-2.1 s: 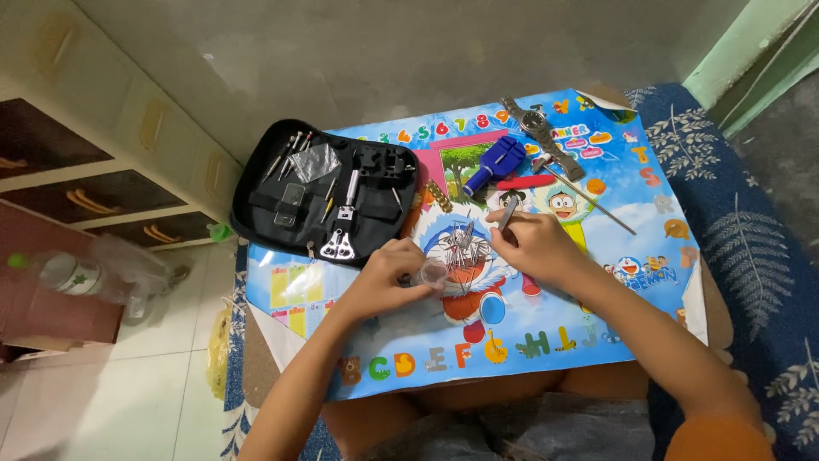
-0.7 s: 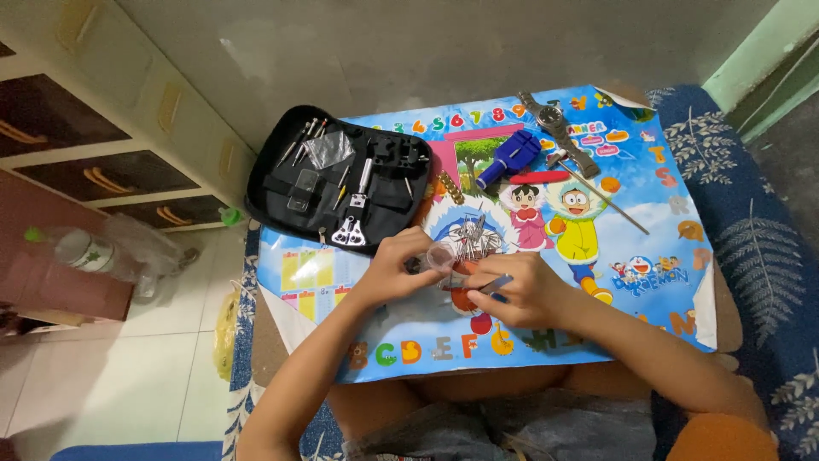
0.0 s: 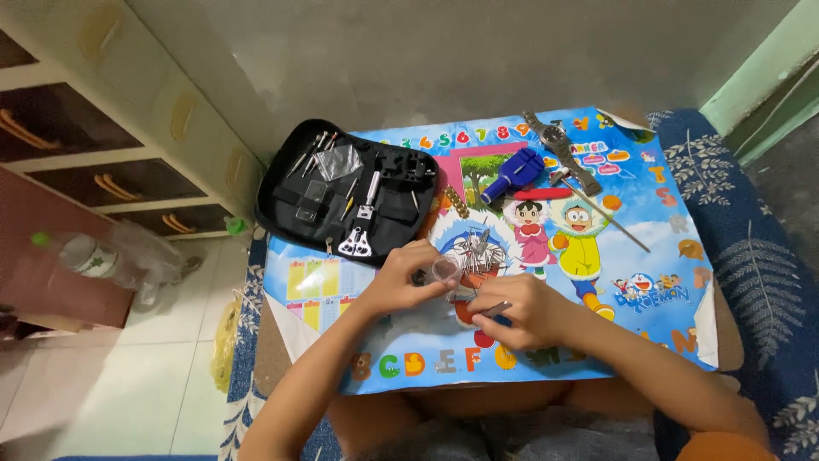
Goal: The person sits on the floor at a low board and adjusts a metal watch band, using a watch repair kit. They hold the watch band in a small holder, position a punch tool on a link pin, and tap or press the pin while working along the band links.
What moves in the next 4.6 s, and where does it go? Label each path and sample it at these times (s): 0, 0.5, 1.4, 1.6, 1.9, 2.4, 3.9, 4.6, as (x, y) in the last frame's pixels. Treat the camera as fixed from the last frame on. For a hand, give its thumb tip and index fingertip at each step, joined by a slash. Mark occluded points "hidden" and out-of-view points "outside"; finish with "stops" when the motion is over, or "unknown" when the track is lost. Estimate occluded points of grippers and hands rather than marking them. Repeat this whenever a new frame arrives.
small clear plastic vial: (444, 271) (444, 272) (449, 275) (450, 276) (450, 277) (456, 288) (454, 284) (449, 285)
metal tweezers: (493, 310) (492, 317) (496, 326) (497, 326) (499, 317) (529, 295) (523, 270) (494, 280)
left hand: (455, 283)/(448, 279) (457, 286)/(450, 279) (460, 291)/(450, 283) (460, 292)/(451, 284) (459, 296)/(452, 285) (460, 305)/(447, 291) (462, 299)/(446, 289) (462, 298)/(445, 286)
right hand: (473, 316)/(474, 318) (473, 318)/(492, 319) (473, 320)/(495, 328) (474, 319)/(493, 326) (478, 310)/(495, 316) (490, 277)/(511, 292) (495, 268)/(515, 294) (479, 282)/(506, 299)

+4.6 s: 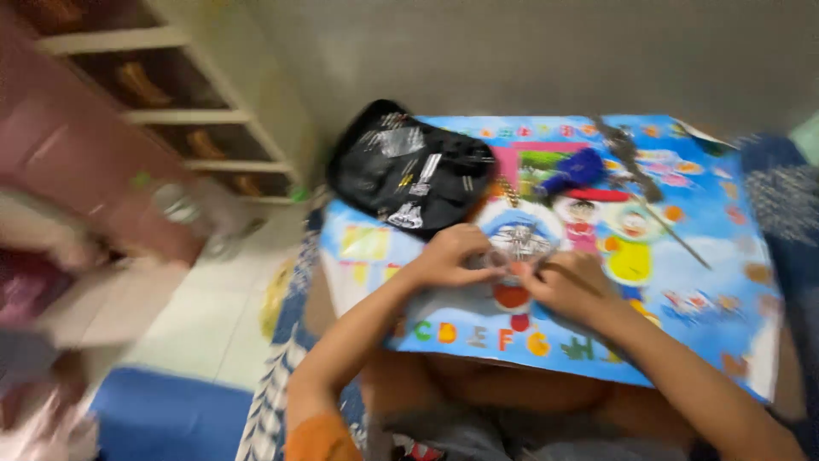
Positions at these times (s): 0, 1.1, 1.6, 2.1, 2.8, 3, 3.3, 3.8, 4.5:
small clear plastic vial: (493, 261) (488, 244) (484, 242) (479, 240) (515, 235) (533, 238) (531, 264) (534, 259) (523, 243)
metal tweezers: (537, 266) (540, 239) (540, 238) (541, 238) (634, 229) (639, 229) (609, 245) (607, 252) (610, 221)
left hand: (503, 275)/(488, 263) (483, 261)/(487, 246) (475, 250)/(467, 246) (482, 254)/(483, 245) (517, 248)/(503, 243) (535, 254)/(517, 245) (534, 277)/(519, 267) (538, 265)/(526, 259) (529, 257)/(521, 251)
right hand: (522, 265)/(547, 288) (523, 245)/(534, 250) unknown

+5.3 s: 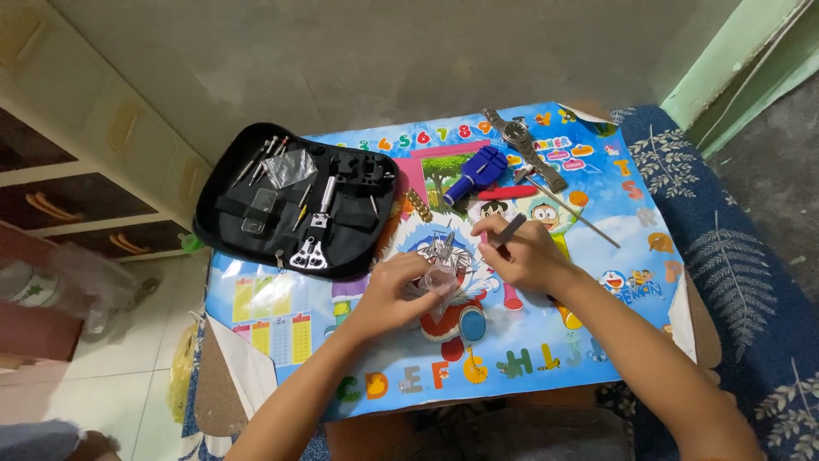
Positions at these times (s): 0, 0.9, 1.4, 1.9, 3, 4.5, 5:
small clear plastic vial: (439, 280) (444, 286) (444, 287) (448, 286) (446, 288) (456, 306) (454, 308)
metal tweezers: (505, 233) (503, 231) (516, 232) (543, 266) (528, 284) (516, 302) (506, 299)
left hand: (448, 291)/(438, 291) (446, 296)/(439, 297) (446, 298)/(439, 298) (450, 297)/(442, 292) (454, 293)/(449, 286) (455, 307)/(450, 296) (459, 309)/(451, 298)
right hand: (483, 242)/(476, 234) (483, 241)/(473, 232) (485, 236)/(479, 228) (487, 257)/(483, 250) (480, 275)/(485, 258) (482, 300)/(466, 303) (471, 296)/(458, 302)

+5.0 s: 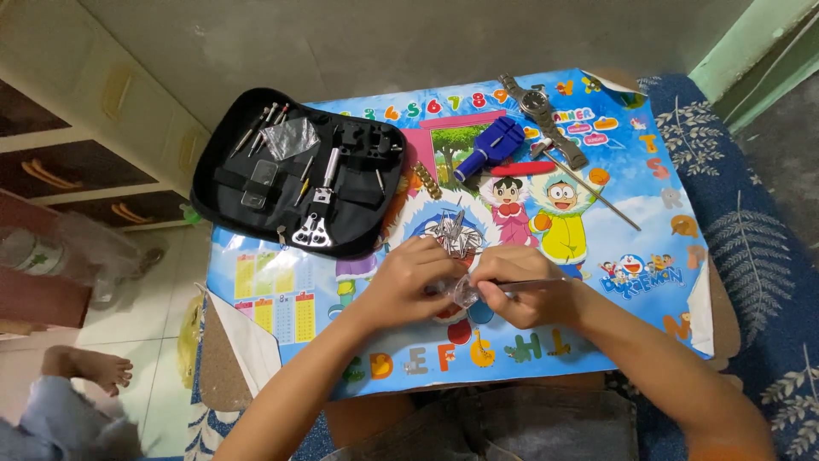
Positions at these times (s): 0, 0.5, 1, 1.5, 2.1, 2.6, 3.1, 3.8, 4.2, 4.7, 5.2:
small clear plastic vial: (462, 292) (458, 295) (460, 300) (458, 296) (437, 265) (445, 270) (446, 271) (450, 271) (456, 287) (457, 276) (458, 271)
metal tweezers: (518, 286) (527, 261) (525, 284) (519, 290) (525, 212) (514, 224) (514, 226) (553, 269) (509, 281) (534, 246) (526, 223)
left hand: (468, 293)/(459, 281) (474, 306)/(463, 286) (476, 312)/(455, 296) (478, 305)/(456, 292) (460, 276)/(443, 260) (466, 278)/(449, 264) (466, 278)/(449, 265) (467, 277)/(447, 267) (467, 291)/(452, 279) (447, 277)/(447, 278) (460, 274)/(461, 263)
right hand: (481, 281)/(467, 286) (487, 269)/(469, 273) (479, 283)/(465, 286) (480, 282)/(463, 286) (499, 219)/(491, 218) (488, 231)/(485, 216) (486, 230)/(480, 211) (497, 260)/(492, 256) (466, 274)/(460, 272) (494, 249)/(483, 244) (500, 222)/(491, 218)

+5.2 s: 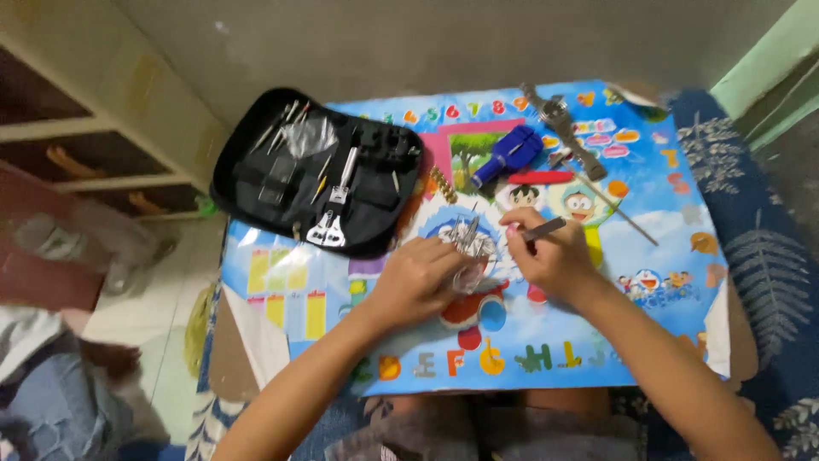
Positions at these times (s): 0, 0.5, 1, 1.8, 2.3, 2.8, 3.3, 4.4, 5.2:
small clear plastic vial: (467, 277) (463, 275) (463, 281) (462, 280) (463, 281) (464, 281) (461, 282) (429, 261) (441, 282)
metal tweezers: (537, 232) (538, 230) (532, 226) (524, 234) (528, 231) (548, 238) (568, 250) (493, 306) (527, 251)
left hand: (469, 280)/(470, 268) (469, 278)/(455, 267) (468, 279)/(456, 272) (462, 278)/(454, 273) (464, 283)/(456, 275) (467, 284)/(455, 275) (470, 288)/(456, 276) (459, 269)/(450, 267) (469, 288)/(457, 285)
right hand: (512, 230)/(503, 226) (507, 230)/(499, 214) (498, 233)/(493, 215) (495, 238)/(487, 213) (501, 234)/(490, 213) (517, 235)/(507, 223) (520, 248)/(509, 239) (464, 306)/(452, 303) (510, 257)/(484, 253)

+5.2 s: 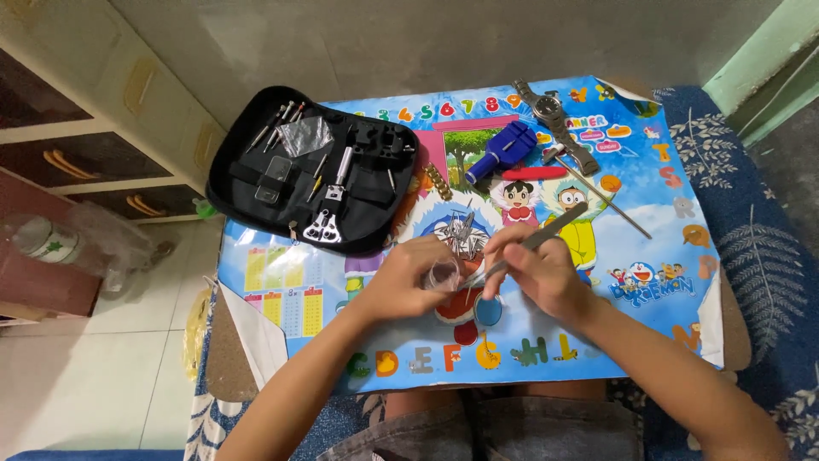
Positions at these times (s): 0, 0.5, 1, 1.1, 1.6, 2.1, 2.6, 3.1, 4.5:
small clear plastic vial: (442, 278) (446, 285) (443, 284) (444, 284) (445, 287) (445, 288) (444, 288) (445, 288) (454, 297)
metal tweezers: (527, 246) (532, 251) (525, 240) (522, 236) (519, 230) (511, 241) (508, 243) (510, 244) (522, 255)
left hand: (470, 284)/(458, 281) (469, 303)/(456, 282) (472, 307)/(451, 289) (472, 307)/(448, 289) (473, 308)/(453, 288) (474, 307)/(452, 287) (471, 303)/(452, 288) (472, 304)/(455, 288) (478, 315)/(457, 293)
right hand: (510, 252)/(484, 249) (495, 260)/(473, 250) (492, 236)/(488, 231) (488, 238)/(487, 230) (489, 235)/(486, 226) (485, 237)/(478, 228) (485, 240)/(478, 229) (484, 240)/(475, 228) (490, 268)/(469, 263)

